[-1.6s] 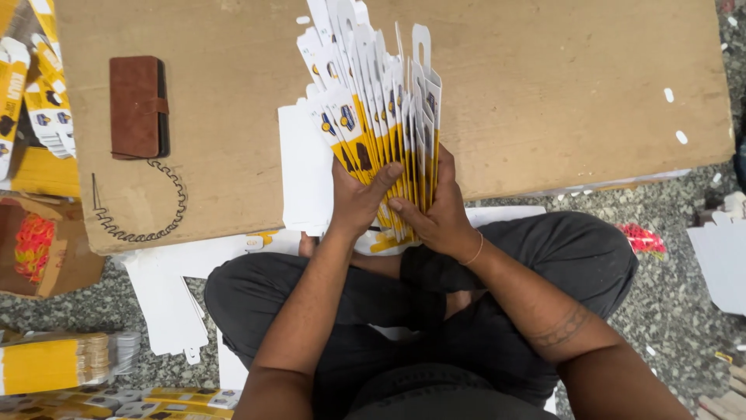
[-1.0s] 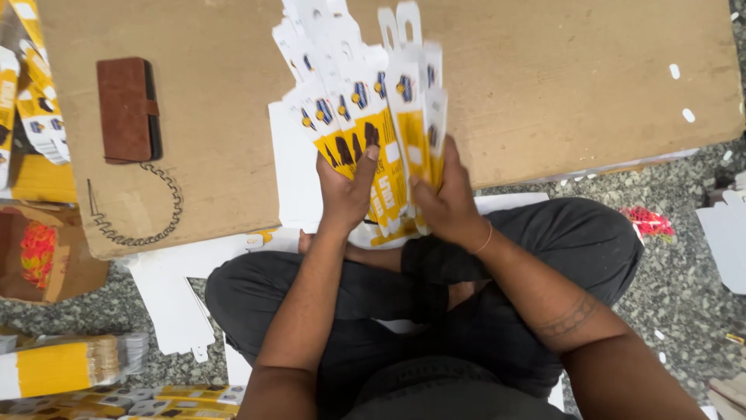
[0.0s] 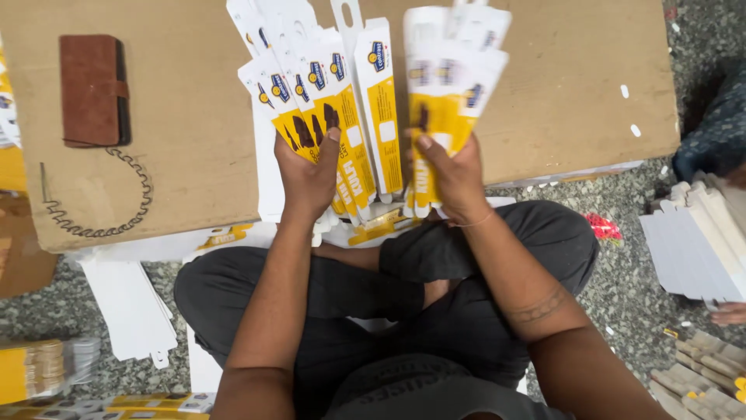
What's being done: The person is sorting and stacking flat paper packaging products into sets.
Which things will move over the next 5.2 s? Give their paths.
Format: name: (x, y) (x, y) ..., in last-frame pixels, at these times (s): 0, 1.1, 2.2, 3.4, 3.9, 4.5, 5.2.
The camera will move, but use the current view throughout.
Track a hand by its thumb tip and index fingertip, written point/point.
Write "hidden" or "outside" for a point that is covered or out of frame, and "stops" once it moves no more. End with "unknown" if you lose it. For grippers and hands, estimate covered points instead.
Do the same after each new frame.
bundle of yellow and white flat cartons: (385, 114) (356, 117) (359, 117) (358, 108) (389, 114) (386, 109) (355, 94)
left hand: (337, 130)/(323, 111) (356, 139)/(348, 117) (340, 129)/(340, 111) (354, 136)/(357, 121) (343, 129)/(355, 122) (315, 120)/(338, 121) (338, 131)/(355, 126)
right hand: (422, 141)/(430, 116) (381, 154)/(373, 133) (382, 152)/(378, 118) (366, 163)/(400, 113) (430, 142)/(423, 108) (419, 130)/(420, 99) (352, 163)/(402, 100)

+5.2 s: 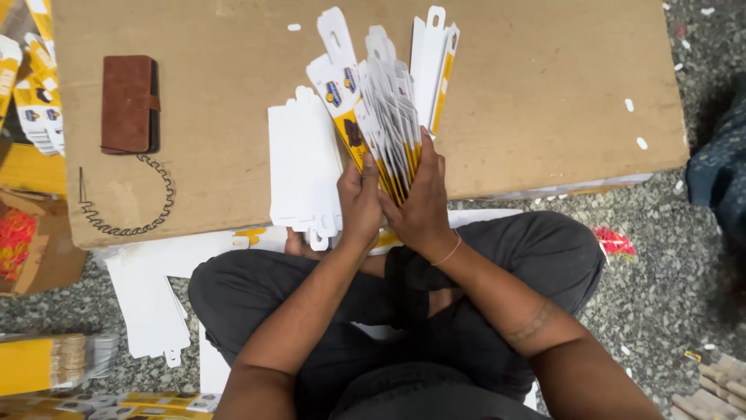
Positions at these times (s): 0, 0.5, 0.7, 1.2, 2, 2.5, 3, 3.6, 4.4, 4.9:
bundle of yellow and white flat cartons: (382, 126) (416, 131) (428, 138) (452, 134) (495, 69) (414, 108) (450, 109) (442, 116) (443, 96) (440, 91)
small set of white flat cartons with yellow stripe: (434, 72) (434, 72) (434, 72) (406, 40) (382, 13) (205, 67) stops
stack of plain white carton blanks: (303, 166) (303, 166) (303, 166) (303, 166) (303, 166) (303, 166) (303, 166) (303, 166) (342, 145) (355, 142)
left hand: (364, 158)/(380, 155) (365, 155)/(378, 150) (418, 192)/(388, 145) (415, 207)/(422, 149) (367, 84)/(353, 51) (398, 141)/(384, 62) (439, 151)/(444, 87) (432, 148)/(432, 94) (348, 150)/(282, 115) (365, 152)/(303, 118)
right hand: (376, 188)/(425, 133) (423, 164)/(447, 125) (425, 168)/(452, 127) (443, 149)/(455, 122) (484, 116)/(527, 56) (433, 144)/(437, 80) (444, 140)/(498, 71) (438, 144)/(457, 90) (450, 133)/(483, 108) (447, 130)/(474, 105)

